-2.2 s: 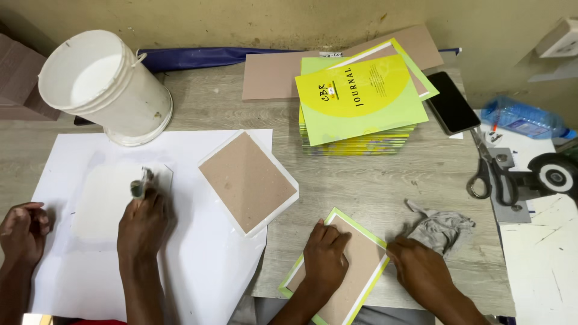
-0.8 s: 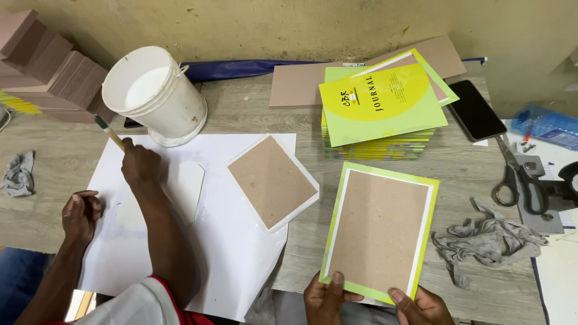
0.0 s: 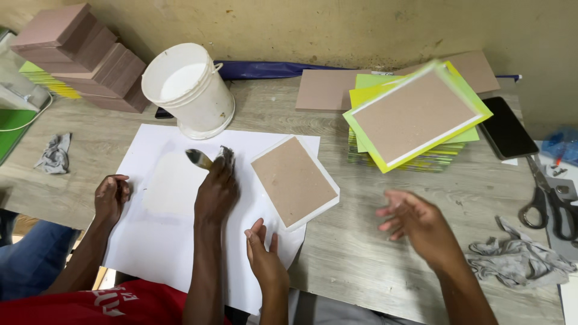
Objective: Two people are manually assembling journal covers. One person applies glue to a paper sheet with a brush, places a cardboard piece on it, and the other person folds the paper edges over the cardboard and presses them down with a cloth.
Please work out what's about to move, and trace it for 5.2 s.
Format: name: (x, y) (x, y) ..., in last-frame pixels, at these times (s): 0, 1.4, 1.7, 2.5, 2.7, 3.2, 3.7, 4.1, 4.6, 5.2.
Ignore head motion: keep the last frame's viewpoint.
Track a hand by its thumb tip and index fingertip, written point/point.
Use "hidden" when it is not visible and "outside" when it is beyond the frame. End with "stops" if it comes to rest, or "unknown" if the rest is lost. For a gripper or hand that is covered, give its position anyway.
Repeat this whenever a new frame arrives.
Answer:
green-yellow cardboard journal cover: (294, 182) (394, 284) (400, 297) (389, 252) (385, 261) (388, 262) (384, 255) (383, 260) (378, 252) (383, 270)
crumpled gray cloth: (515, 259) (515, 259) (515, 259) (515, 259) (515, 259) (465, 227) (429, 209) (480, 228) (390, 190) (493, 224)
left hand: (247, 234)/(263, 221) (304, 245)/(341, 240) (366, 254)/(370, 241) (354, 218)/(361, 206) (386, 241)/(385, 214) (389, 256)/(403, 236) (388, 246)/(392, 240) (392, 251)/(396, 219) (374, 243)/(368, 233) (368, 246)/(365, 245)
right hand: (398, 204)/(385, 197) (433, 276)/(417, 270) (432, 278)/(429, 281) (411, 242)/(427, 225) (409, 253)/(424, 234) (425, 233)/(419, 226) (395, 229)/(390, 229) (440, 252)/(435, 257) (371, 217)/(363, 223) (465, 258)/(468, 258)

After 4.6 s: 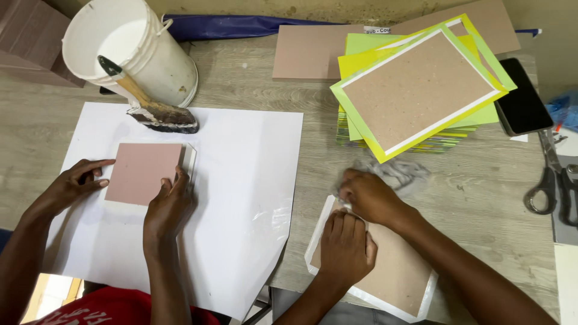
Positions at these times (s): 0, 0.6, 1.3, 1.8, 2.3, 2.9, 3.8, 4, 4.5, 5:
green-yellow cardboard journal cover: (375, 258) (376, 263) (398, 265) (383, 301) (378, 254) (377, 262) (377, 265) (379, 264) (377, 260) (374, 262)
crumpled gray cloth: (388, 178) (503, 213) (508, 226) (508, 226) (508, 226) (514, 213) (442, 200) (446, 205) (351, 169) (456, 218)
left hand: (368, 236)/(361, 225) (360, 238)/(358, 236) (342, 253)/(302, 222) (363, 273)/(386, 258) (339, 220)/(351, 200) (388, 256)/(406, 230) (383, 244)/(391, 213) (380, 244)/(371, 206) (359, 236)/(360, 224) (352, 235)/(352, 227)
right hand: (364, 202)/(355, 210) (465, 244)/(467, 243) (416, 218)/(404, 228) (412, 269)/(429, 239) (406, 237)/(417, 231) (447, 225)/(463, 206) (433, 240)/(418, 243) (436, 243)/(422, 247) (341, 196)/(329, 201) (458, 261)/(445, 256)

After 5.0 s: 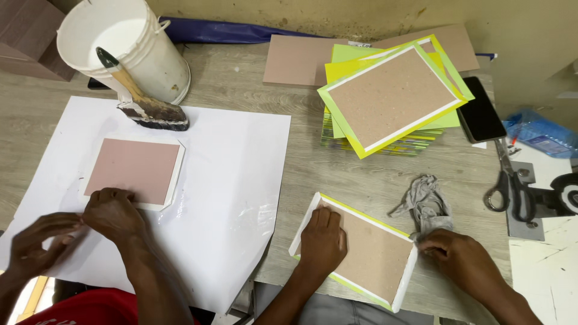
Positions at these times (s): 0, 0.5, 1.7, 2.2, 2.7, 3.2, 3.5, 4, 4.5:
green-yellow cardboard journal cover: (355, 252) (359, 254) (434, 315) (400, 302) (371, 293) (338, 310) (331, 313) (368, 300) (358, 313)
crumpled gray cloth: (425, 207) (476, 236) stops
left hand: (335, 228)/(335, 220) (328, 221)/(320, 205) (388, 269)/(388, 261) (353, 283)/(378, 269) (365, 278)/(373, 270) (372, 287)/(374, 283) (380, 270)/(366, 275) (386, 261)/(371, 281) (393, 271)/(388, 274)
right hand: (429, 251)/(418, 247) (335, 204)/(333, 194) (386, 259)/(380, 263) (407, 258)/(406, 262) (419, 273)/(406, 233) (401, 284)/(403, 286) (397, 280)/(385, 267) (388, 274)/(395, 283) (399, 270)/(392, 263)

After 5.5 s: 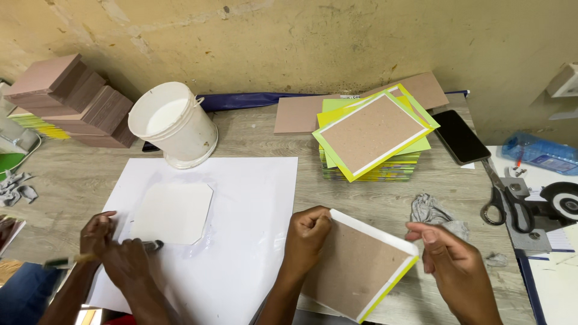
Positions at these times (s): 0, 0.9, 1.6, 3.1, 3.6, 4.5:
green-yellow cardboard journal cover: (358, 266) (370, 271) (353, 266) (343, 267) (333, 263) (341, 270)
crumpled gray cloth: (437, 218) (437, 218) (437, 218) (431, 203) (375, 212) (345, 191)
left hand: (326, 218)/(314, 231) (329, 215)/(343, 215) (322, 209)/(313, 224) (350, 240)/(361, 220) (342, 233)/(352, 224) (339, 239)/(352, 233)
right hand: (426, 233)/(408, 227) (426, 225)/(420, 245) (387, 224)/(396, 240) (408, 245)/(407, 234) (384, 248)/(378, 248) (353, 220)/(352, 224)

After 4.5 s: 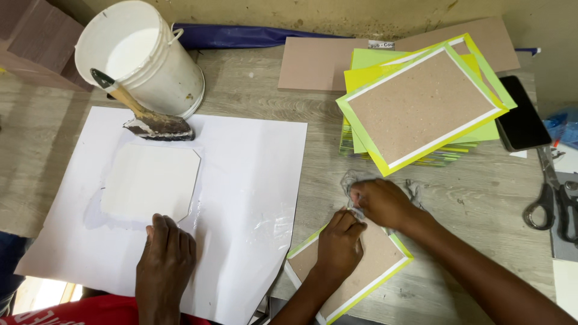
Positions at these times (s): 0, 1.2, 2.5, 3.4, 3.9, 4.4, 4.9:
green-yellow cardboard journal cover: (349, 267) (366, 286) (391, 324) outside outside (393, 312) (412, 324)
crumpled gray cloth: (375, 192) outside stops
left hand: (349, 230)/(365, 225) (395, 232)/(358, 246) (363, 284)/(350, 246) outside (400, 295)/(382, 314) (353, 243)/(338, 276) (379, 291)/(400, 286)
right hand: (365, 206)/(363, 210) (405, 253)/(396, 258) (438, 312)/(422, 294) (429, 317)/(433, 324) (417, 317)/(404, 283) (439, 310)/(432, 306) (450, 306)/(438, 300)

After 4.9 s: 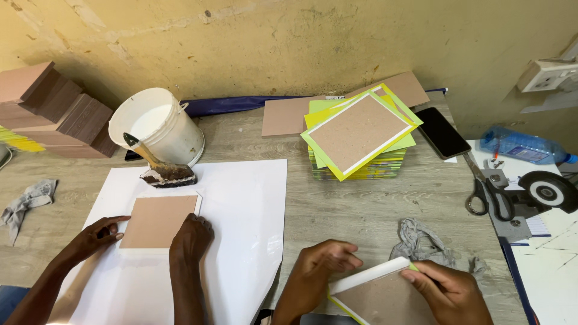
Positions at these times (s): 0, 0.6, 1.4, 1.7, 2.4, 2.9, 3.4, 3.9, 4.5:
green-yellow cardboard journal cover: (383, 298) (383, 314) (391, 321) (391, 311) (369, 303) (361, 311) (356, 259) (341, 270) (340, 275)
crumpled gray cloth: (426, 247) (426, 247) (426, 247) (426, 247) (426, 247) (426, 247) (426, 247) (426, 247) (374, 202)
left hand: (338, 250)/(359, 254) (376, 282)/(379, 286) (384, 296)/(393, 279) (328, 275)/(359, 275) (330, 273)/(341, 266) (331, 277)/(322, 281) (331, 220)/(335, 208) (350, 238)/(355, 217) (347, 250)/(358, 243)
right hand: (407, 274)/(400, 275) (382, 295)/(380, 294) (387, 306)/(393, 316) (408, 281)/(403, 281) (408, 260)/(393, 253) (390, 275)/(381, 274) (384, 214)/(376, 208) (363, 254)/(369, 234) (383, 239)/(383, 228)

